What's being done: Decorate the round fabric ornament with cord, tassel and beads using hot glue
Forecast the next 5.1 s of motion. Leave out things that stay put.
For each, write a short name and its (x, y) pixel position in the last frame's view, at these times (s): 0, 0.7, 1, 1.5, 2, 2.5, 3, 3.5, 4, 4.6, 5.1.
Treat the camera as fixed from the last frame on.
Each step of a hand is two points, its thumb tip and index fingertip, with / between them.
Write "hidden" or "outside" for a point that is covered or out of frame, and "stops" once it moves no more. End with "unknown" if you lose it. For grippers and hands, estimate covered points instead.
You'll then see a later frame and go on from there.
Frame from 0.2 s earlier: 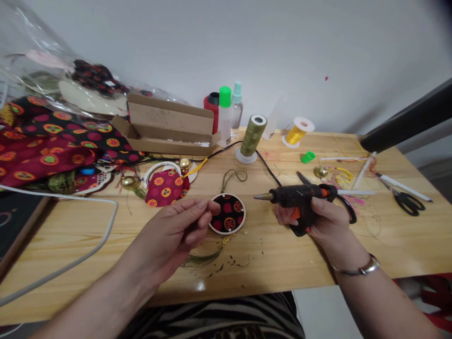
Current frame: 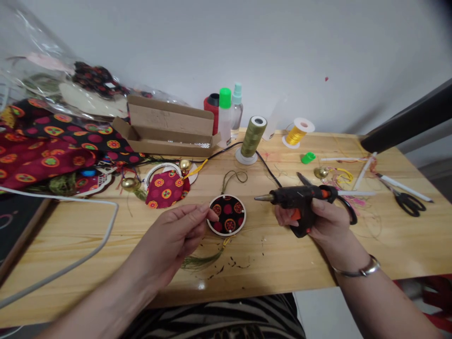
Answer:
black hot glue gun with orange trigger: (301, 203) (303, 196) (303, 193) (305, 192) (304, 192) (296, 187) (321, 167) (365, 133) (375, 127) hidden hidden
left hand: (213, 206)/(215, 220) (252, 246)/(253, 259) (273, 274)/(267, 282) (322, 281)/(324, 272) (323, 271)/(324, 270) (323, 274)/(324, 268) (318, 272)/(320, 265) (317, 255)/(319, 247) (328, 260)/(328, 258) (285, 263)/(292, 250) (332, 254)/(316, 239)
right hand: (314, 203)/(287, 213) (320, 192)/(294, 210) (318, 190)/(292, 208) (324, 190)/(297, 208) (322, 187)/(298, 207) (311, 180)/(290, 199) (351, 157)/(313, 179) (424, 123)/(348, 153) outside/(371, 150) unknown

